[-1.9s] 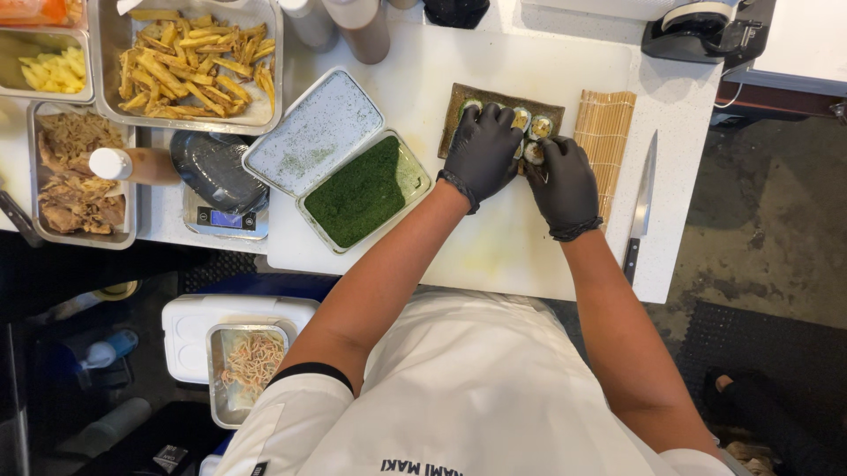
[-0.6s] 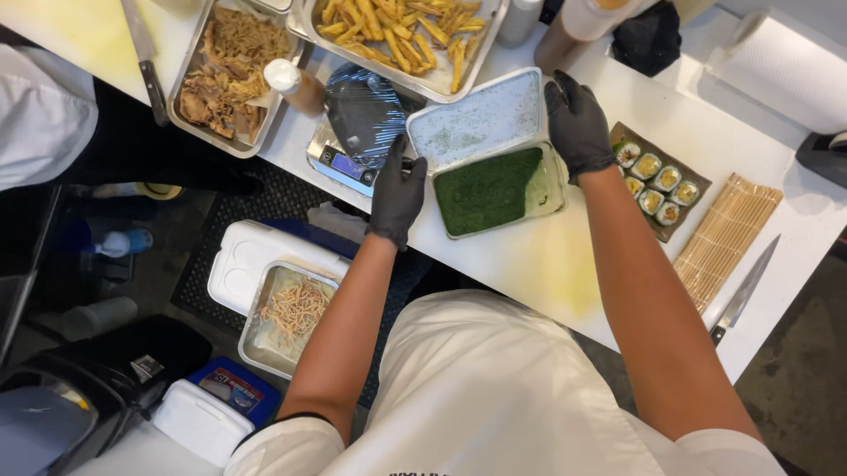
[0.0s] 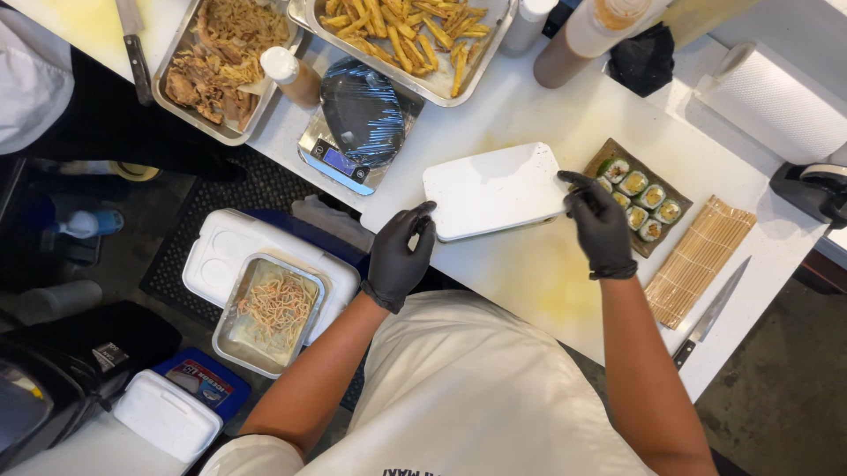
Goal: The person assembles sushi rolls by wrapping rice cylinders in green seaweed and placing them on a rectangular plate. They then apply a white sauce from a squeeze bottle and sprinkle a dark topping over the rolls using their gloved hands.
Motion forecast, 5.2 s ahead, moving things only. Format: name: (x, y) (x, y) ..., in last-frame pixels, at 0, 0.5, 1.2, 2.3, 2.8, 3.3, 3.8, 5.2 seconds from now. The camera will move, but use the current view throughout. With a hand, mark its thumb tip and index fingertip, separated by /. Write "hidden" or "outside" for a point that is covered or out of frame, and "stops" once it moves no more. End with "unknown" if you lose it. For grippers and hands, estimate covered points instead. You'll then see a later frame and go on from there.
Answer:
container of green seaweed flakes: (496, 202) (499, 200) (507, 201) (508, 204) (513, 202) (503, 204) (499, 210) (413, 0)
white rectangular lid: (494, 192) (503, 195) (510, 194) (511, 198) (515, 197) (505, 197) (502, 205) outside
left hand: (433, 223)/(432, 203) (447, 231)/(436, 204) (445, 230)/(440, 227) (450, 242)/(439, 176) (450, 236)/(438, 171) (435, 185)/(434, 180) (431, 195)/(428, 192) (424, 158)/(412, 152)
right hand: (571, 198)/(564, 173) (562, 217)/(564, 177) (566, 221)/(573, 178) (564, 227)/(570, 185) (568, 223)/(576, 182) (558, 219)/(557, 191) (556, 223)/(550, 203) (693, 196)/(680, 206)

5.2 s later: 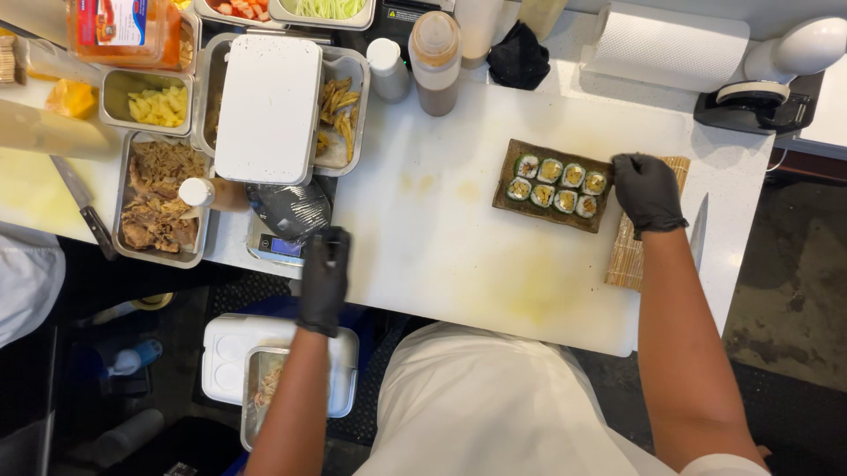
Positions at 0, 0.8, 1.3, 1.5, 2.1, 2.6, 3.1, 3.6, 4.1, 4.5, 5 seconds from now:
rectangular brown plate: (555, 185) (462, 215) stops
black cloth: (519, 57) (519, 57) (537, 33) (586, 134) (646, 172) (563, 56) (531, 71) stops
large squeeze bottle of creamy sauce: (543, 16) (543, 16) (543, 16) (543, 16) (543, 16) (543, 16) outside (593, 76) (612, 300) (707, 181) (607, 198)
left hand: (347, 236)/(340, 231) (383, 284)/(373, 261) (371, 296)/(369, 266) (428, 251)/(454, 225) (525, 262)/(547, 244) (387, 294)/(390, 277) (393, 302)/(376, 269) (425, 281)/(424, 254) (602, 330)/(596, 256) (447, 300)/(432, 277) (419, 306)/(382, 254)
right hand: (619, 161)/(615, 172) (511, 148)/(528, 156) (534, 60)/(544, 32) (583, 148)/(589, 109) (622, 173)/(632, 155) (556, 76)/(549, 62) outside (660, 87)/(660, 54) (570, 284)/(591, 268) (623, 177)/(665, 152) (565, 199)/(609, 172)

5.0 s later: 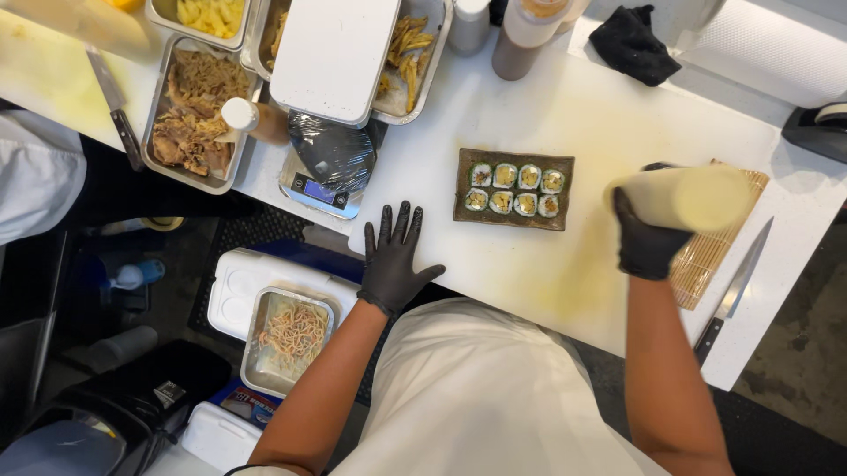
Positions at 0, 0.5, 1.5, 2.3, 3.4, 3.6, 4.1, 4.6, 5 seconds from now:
large squeeze bottle of creamy sauce: (682, 198) (676, 227) (674, 378) (691, 282) (505, 80) (505, 81) (521, 83) (548, 84) (585, 88)
left hand: (443, 270)/(417, 209) (438, 267)/(414, 203) (644, 418)/(705, 426) (676, 310)/(704, 248) (519, 129)/(516, 94) (516, 128)/(515, 99) (531, 131)/(524, 94) (547, 128)/(547, 98) (581, 127)/(582, 103)
right hand: (626, 192)/(683, 173) (606, 211)/(684, 204) (612, 297)/(679, 270) (619, 276)/(673, 242) (474, 132)/(489, 102) (471, 134)/(491, 104) (500, 129)/(513, 105) (517, 130)/(540, 101) (553, 122)/(577, 94)

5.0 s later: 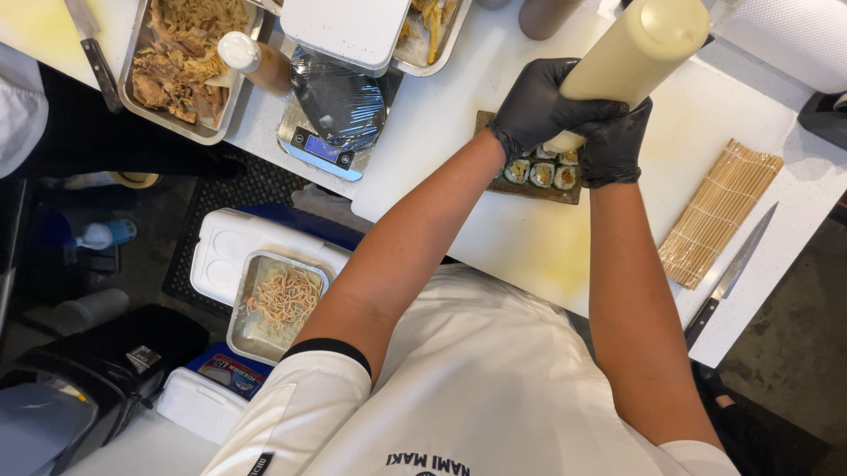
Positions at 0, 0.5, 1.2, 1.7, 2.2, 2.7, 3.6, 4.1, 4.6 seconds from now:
large squeeze bottle of creamy sauce: (630, 66) (661, 76) (653, 107) (623, 103) (579, 94) (564, 91) (702, 168) outside outside
left hand: (615, 108)/(615, 84) (645, 120)/(644, 95) (635, 154)/(634, 123) (606, 145)/(603, 120) (571, 137)/(568, 109) (550, 135)/(549, 111) (549, 260)/(597, 222) (450, 287)/(445, 238) (310, 103)/(267, 46)
right hand: (580, 103)/(607, 75) (606, 111)/(631, 83) (599, 142)/(628, 111) (562, 140)/(588, 112) (526, 139)/(547, 111) (518, 131)/(538, 105) (691, 178)/(739, 131) outside (712, 70)/(768, 40)

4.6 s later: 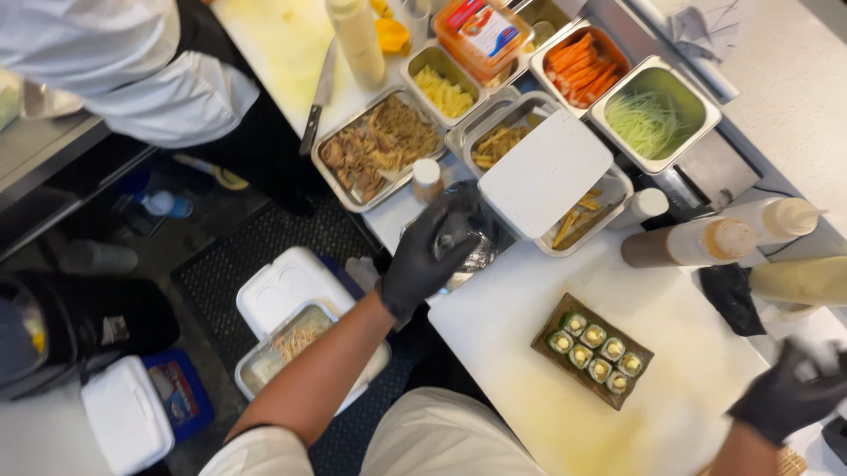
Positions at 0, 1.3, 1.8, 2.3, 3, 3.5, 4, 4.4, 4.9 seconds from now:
rectangular brown plate: (593, 352) (593, 352) (593, 352) (593, 352) (593, 352) (592, 404) (602, 474) (600, 452) (600, 452)
square steel tub of dark topping: hidden outside outside outside outside (411, 205) (618, 464) (710, 437) (724, 420)
left hand: (476, 243)/(470, 197) outside outside outside outside (377, 227)/(382, 226) (539, 461)/(541, 435) (649, 429)/(655, 417) (533, 399)/(529, 390)

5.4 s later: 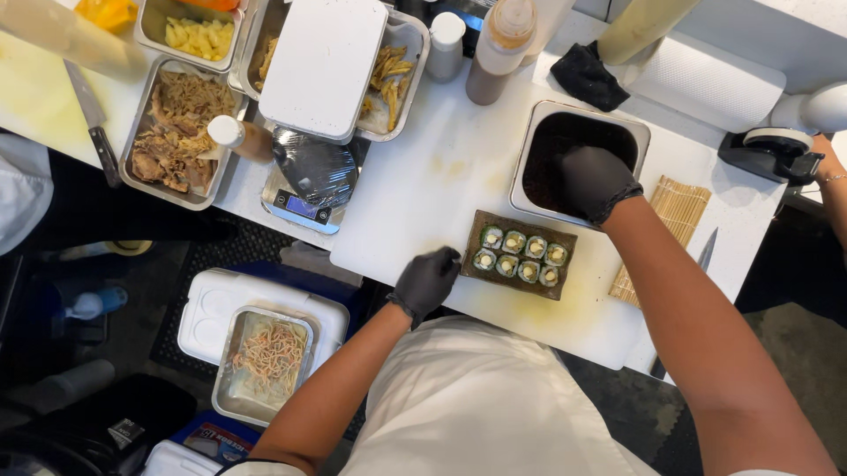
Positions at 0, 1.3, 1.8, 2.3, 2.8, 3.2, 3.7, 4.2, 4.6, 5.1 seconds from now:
black cloth: (588, 78) (588, 78) (569, 73) (519, 167) (551, 177) (517, 205) stops
square steel tub of dark topping: (578, 164) (553, 130) (337, 203) (378, 203) (465, 168) (530, 149) (542, 144) (550, 125) stops
left hand: (456, 263)/(456, 254) (492, 147)/(485, 135) (277, 265)/(276, 237) (319, 248)/(318, 236) (400, 198)/(396, 191) (478, 166)/(478, 164) (495, 170)/(495, 166) (508, 158)/(514, 156) (432, 204)/(442, 214) (436, 236)/(440, 238)
right hand: (569, 173)/(563, 172) (712, 91)/(706, 67) (574, 92)/(581, 66) (540, 203)/(528, 187) (526, 195)/(520, 170) (652, 145)/(672, 122) (533, 144)/(529, 136) (538, 130)/(539, 131) (543, 132)/(531, 123) (538, 128)/(531, 125)

